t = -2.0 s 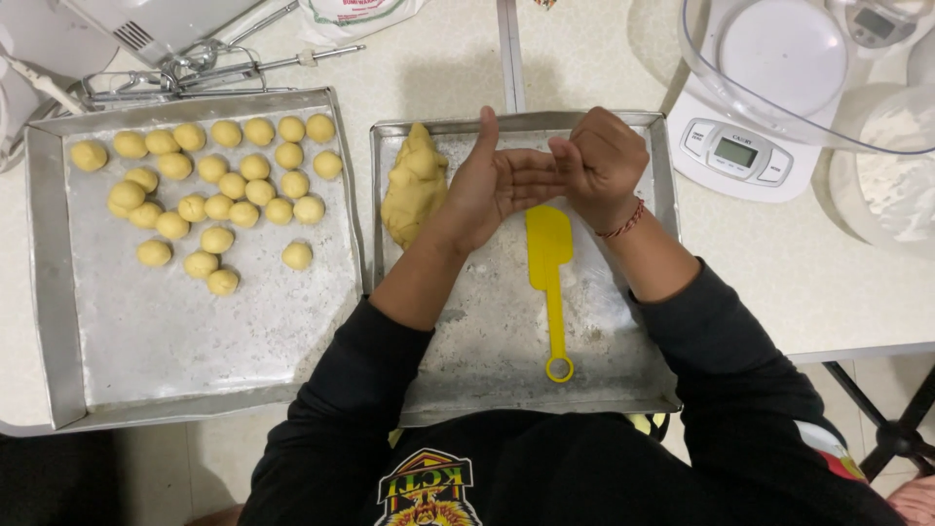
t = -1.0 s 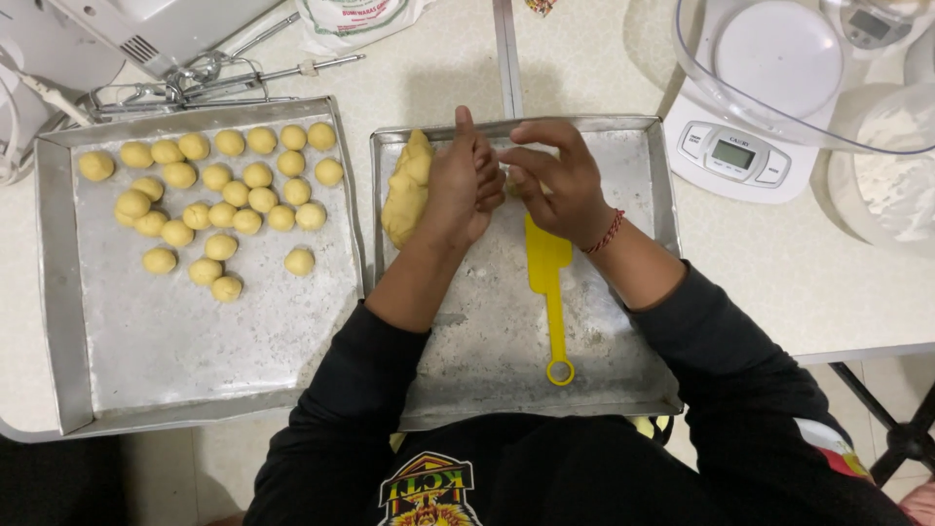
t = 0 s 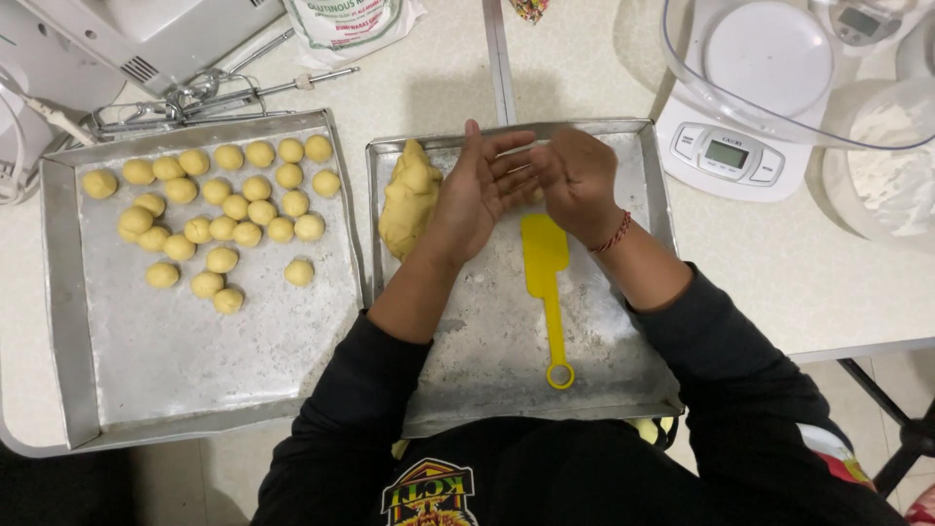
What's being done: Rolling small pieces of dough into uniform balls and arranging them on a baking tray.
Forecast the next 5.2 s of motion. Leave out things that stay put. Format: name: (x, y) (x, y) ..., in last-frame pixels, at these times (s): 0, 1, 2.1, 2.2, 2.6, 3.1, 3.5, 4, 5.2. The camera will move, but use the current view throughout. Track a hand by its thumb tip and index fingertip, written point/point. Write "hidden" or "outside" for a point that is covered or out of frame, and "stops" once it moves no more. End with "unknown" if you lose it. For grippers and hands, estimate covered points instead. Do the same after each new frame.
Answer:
small yellow dough ball: hidden hidden hidden (462, 177) (461, 175) (461, 174) (461, 172) hidden (477, 155)
left hand: (465, 123)/(531, 134) (418, 129)/(495, 115) (407, 122)/(459, 176) (405, 124)/(466, 164) (409, 126)/(496, 125) (445, 119)/(512, 131) (426, 125)/(471, 161) (432, 126)/(512, 134) (461, 118)/(488, 144)
right hand: (532, 150)/(538, 177) (492, 171)/(490, 132) (506, 181)/(500, 116) (500, 180)/(490, 125) (493, 165)/(487, 137) (509, 178)/(501, 150) (498, 196)/(483, 139) (495, 173)/(483, 151) (507, 170)/(493, 140)

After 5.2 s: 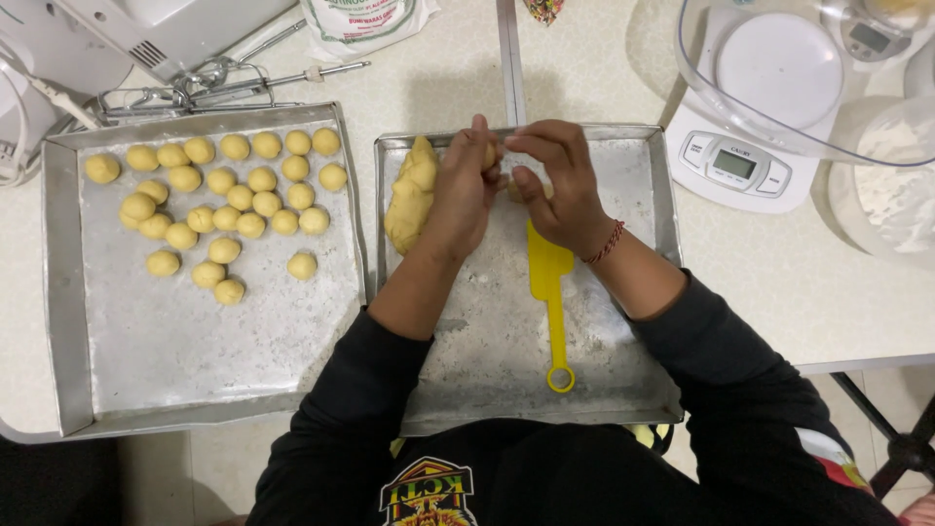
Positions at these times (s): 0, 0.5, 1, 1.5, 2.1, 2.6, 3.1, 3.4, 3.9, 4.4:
small yellow dough ball: (488, 155) (486, 168) (484, 182) (486, 176) (490, 169) (491, 171) (483, 182) (478, 189) hidden hidden
left hand: (474, 116)/(499, 144) (465, 120)/(518, 161) (452, 113)/(491, 151) (444, 110)/(499, 138) (456, 105)/(514, 139) (439, 116)/(516, 144) (440, 124)/(507, 159) (428, 117)/(508, 151) (433, 124)/(509, 151) (442, 115)/(488, 162)
right hand: (519, 171)/(506, 139) (544, 128)/(550, 146) (488, 220)/(469, 152) (475, 193)/(467, 150) (475, 190)/(480, 145) (476, 187)/(485, 145) (471, 201)/(474, 175) (477, 199)/(470, 173) (472, 199)/(472, 181) (481, 206)/(472, 176)

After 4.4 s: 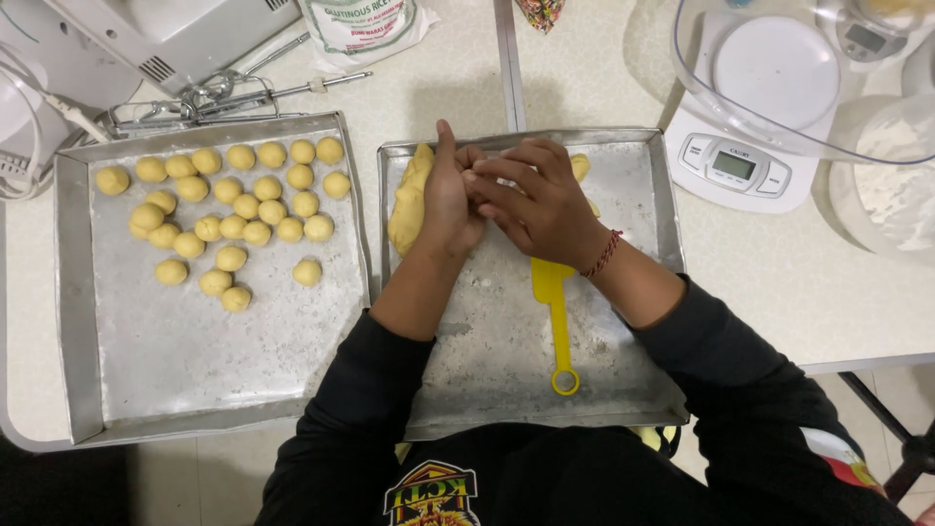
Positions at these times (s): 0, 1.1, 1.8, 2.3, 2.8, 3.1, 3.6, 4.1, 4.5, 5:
left hand: (438, 121)/(484, 167) (465, 119)/(487, 162) (464, 130)/(482, 138) (437, 128)/(517, 130) (419, 127)/(502, 124) (441, 117)/(466, 161) (436, 117)/(490, 144) (455, 127)/(536, 137) (402, 122)/(477, 119) (482, 125)/(512, 139)
right hand: (478, 209)/(468, 180) (491, 187)/(474, 137) (493, 168)/(477, 128) (531, 139)/(524, 178) (460, 224)/(444, 164) (482, 208)/(466, 153) (458, 207)/(449, 157) (542, 133)/(535, 167) (449, 234)/(429, 170) (501, 163)/(482, 123)

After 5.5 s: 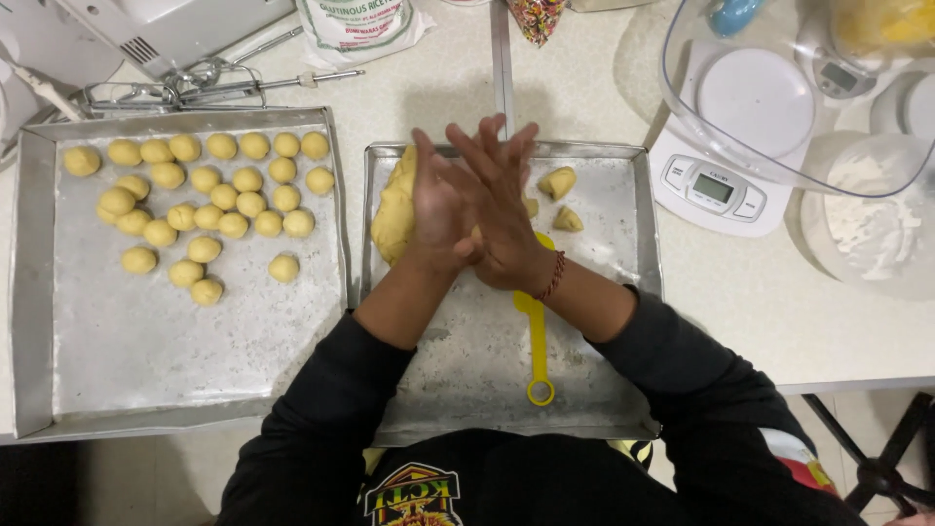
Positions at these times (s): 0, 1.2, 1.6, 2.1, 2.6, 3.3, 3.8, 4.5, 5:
left hand: (429, 137)/(490, 115) (491, 141)/(496, 121) (479, 156)/(536, 128) (453, 126)/(545, 133) (412, 137)/(497, 109) (422, 133)/(516, 114) (412, 148)/(493, 97) (409, 128)/(503, 108) (446, 193)/(473, 156)
right hand: (474, 223)/(448, 145) (480, 239)/(445, 147) (513, 200)/(483, 112) (483, 192)/(470, 121) (470, 217)/(449, 145) (484, 207)/(467, 123) (457, 258)/(431, 179) (456, 222)/(446, 151) (454, 229)/(433, 168)

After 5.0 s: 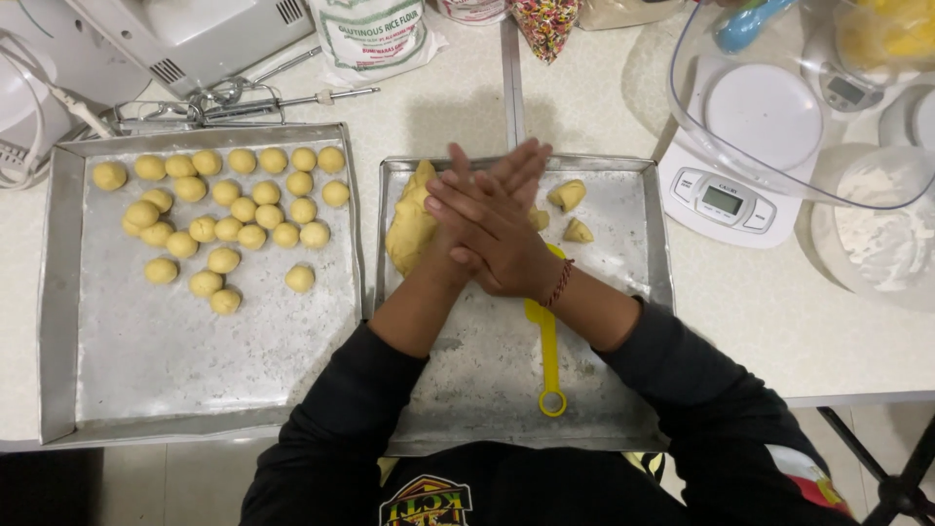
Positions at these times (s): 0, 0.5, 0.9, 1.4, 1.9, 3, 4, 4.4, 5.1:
small yellow dough ball: hidden hidden hidden hidden hidden (500, 205) (478, 197) (470, 194) (478, 187)
left hand: (445, 202)/(471, 166) (484, 213)/(506, 139) (452, 142)/(513, 129) (434, 136)/(507, 124) (435, 214)/(436, 170) (474, 154)/(527, 158) (433, 142)/(477, 159) (444, 140)/(487, 164) (440, 149)/(470, 176)
right hand: (453, 237)/(432, 177) (479, 228)/(455, 154) (469, 205)/(455, 140) (452, 235)/(433, 177) (450, 242)/(426, 174) (491, 220)/(495, 119) (465, 201)/(450, 176) (456, 214)/(462, 175) (469, 196)/(459, 183)

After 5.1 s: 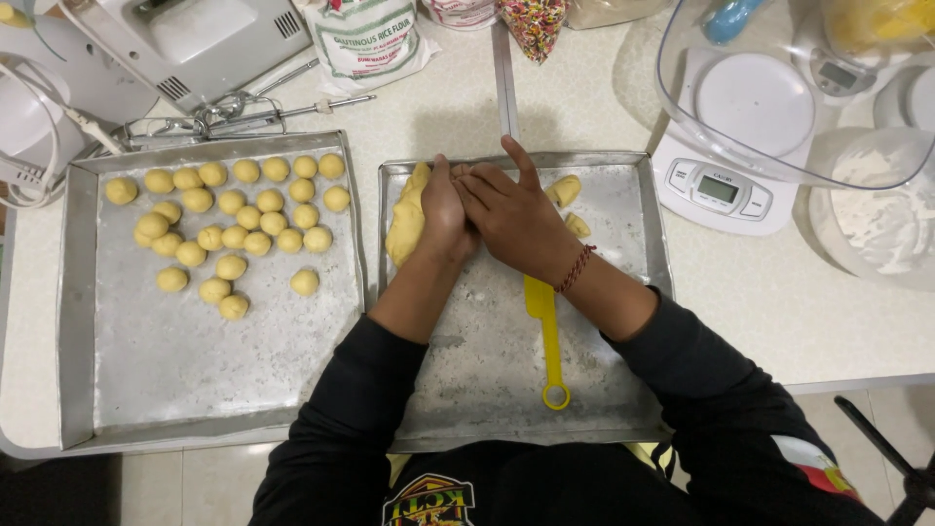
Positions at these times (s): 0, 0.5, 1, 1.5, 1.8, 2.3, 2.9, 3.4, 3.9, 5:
left hand: (436, 154)/(466, 179) (433, 138)/(489, 162) (426, 153)/(478, 166) (427, 151)/(480, 168) (417, 143)/(484, 157) (449, 145)/(488, 181) (449, 136)/(486, 163) (442, 150)/(472, 180) (442, 137)/(480, 170) (433, 147)/(497, 160)
right hand: (465, 199)/(454, 187) (466, 202)/(472, 160) (465, 201)/(448, 180) (465, 202)/(452, 179) (466, 201)/(469, 172) (470, 211)/(462, 196) (470, 195)/(466, 171) (459, 207)/(462, 194) (459, 198)/(469, 175) (467, 203)/(463, 173)

